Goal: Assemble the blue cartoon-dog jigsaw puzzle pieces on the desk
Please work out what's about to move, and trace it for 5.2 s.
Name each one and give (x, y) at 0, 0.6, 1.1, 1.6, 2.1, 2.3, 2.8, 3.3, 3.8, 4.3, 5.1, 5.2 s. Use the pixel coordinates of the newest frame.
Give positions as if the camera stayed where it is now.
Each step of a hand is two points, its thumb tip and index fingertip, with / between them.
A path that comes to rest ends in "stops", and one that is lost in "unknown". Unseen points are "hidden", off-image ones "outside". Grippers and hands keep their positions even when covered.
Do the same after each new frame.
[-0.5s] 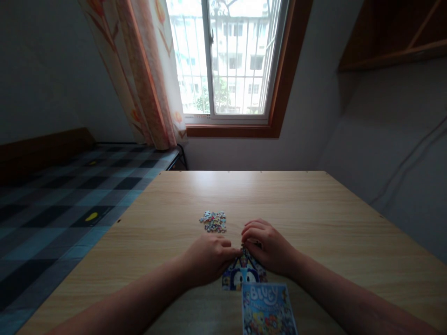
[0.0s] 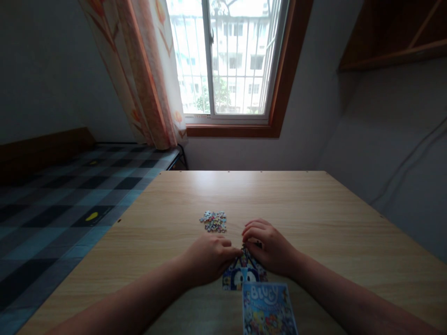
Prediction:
small multicolored puzzle piece: hidden hidden hidden hidden hidden hidden hidden hidden hidden (244, 242) (236, 232) (230, 228)
right hand: (247, 243)/(245, 247) (247, 243)/(245, 247) (246, 243)/(245, 247) (246, 243)/(244, 247) (247, 243)/(245, 247) (247, 243)/(245, 247) (247, 242)/(244, 247) (246, 242)/(244, 247) (246, 242)/(244, 247) (249, 240)/(246, 242) (250, 235)/(239, 236) (249, 238)/(234, 228)

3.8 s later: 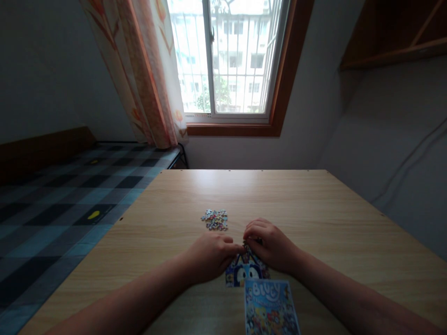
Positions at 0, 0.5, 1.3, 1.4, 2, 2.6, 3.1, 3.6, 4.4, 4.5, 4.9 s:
small multicolored puzzle piece: hidden (245, 240) (237, 230) (231, 226) stops
small pinkish puzzle piece: hidden hidden hidden hidden hidden (251, 237) (251, 234) (253, 230) (235, 214) stops
right hand: (248, 240)/(246, 245) (250, 238)/(247, 240) (252, 234)/(240, 234) (250, 236)/(235, 227) (260, 231)/(251, 239) (258, 236)/(246, 232) (254, 234)/(244, 232) (262, 230)/(254, 232) (259, 236)/(246, 232) (258, 239)/(244, 234) (256, 228)/(248, 227)

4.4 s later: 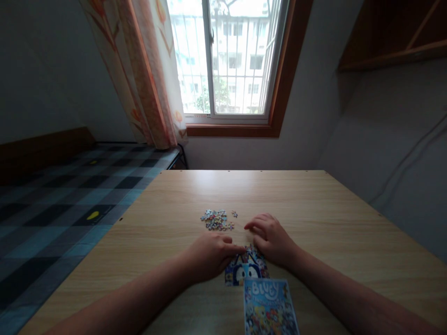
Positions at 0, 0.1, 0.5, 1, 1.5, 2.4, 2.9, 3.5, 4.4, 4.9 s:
partly assembled blue dog puzzle: (246, 265) (246, 265) (246, 265) (246, 265) (246, 265) (246, 265) (246, 265) (246, 265) (246, 264) (245, 256)
small blue puzzle piece: hidden hidden (250, 228) (237, 226) (237, 225) (237, 225) (237, 225) hidden hidden hidden
left hand: (234, 255)/(246, 255) (234, 255)/(246, 255) (235, 255)/(247, 255) (235, 255)/(245, 256) (235, 255)/(247, 255) (219, 215)/(221, 213) (223, 226)/(212, 206) (224, 229)/(215, 205) (238, 262)/(227, 248) (234, 250)/(225, 248)
right hand: (258, 236)/(246, 232) (257, 239)/(244, 234) (255, 228)/(247, 227) (259, 241)/(238, 234) (253, 231)/(243, 225) (245, 231)/(241, 213) (240, 229)/(234, 209) (225, 225)/(221, 207) (243, 235)/(234, 235) (238, 239)/(237, 239)

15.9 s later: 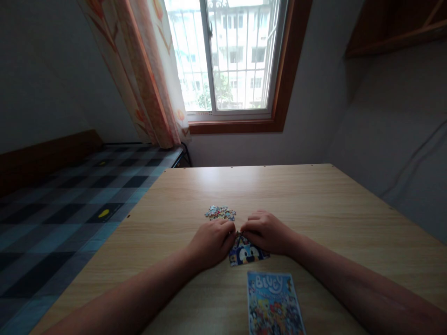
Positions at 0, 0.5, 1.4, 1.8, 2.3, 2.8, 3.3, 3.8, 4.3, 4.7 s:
small pale patterned puzzle piece: hidden hidden hidden hidden hidden hidden (213, 212) (234, 230) stops
left hand: (236, 234)/(231, 239) (236, 233)/(231, 239) (236, 233)/(231, 239) (237, 233)/(232, 238) (235, 230)/(232, 237) (229, 225)/(233, 228) (215, 212)/(215, 213) (235, 230)/(233, 235) (236, 228)/(232, 235) (233, 226)/(231, 233)

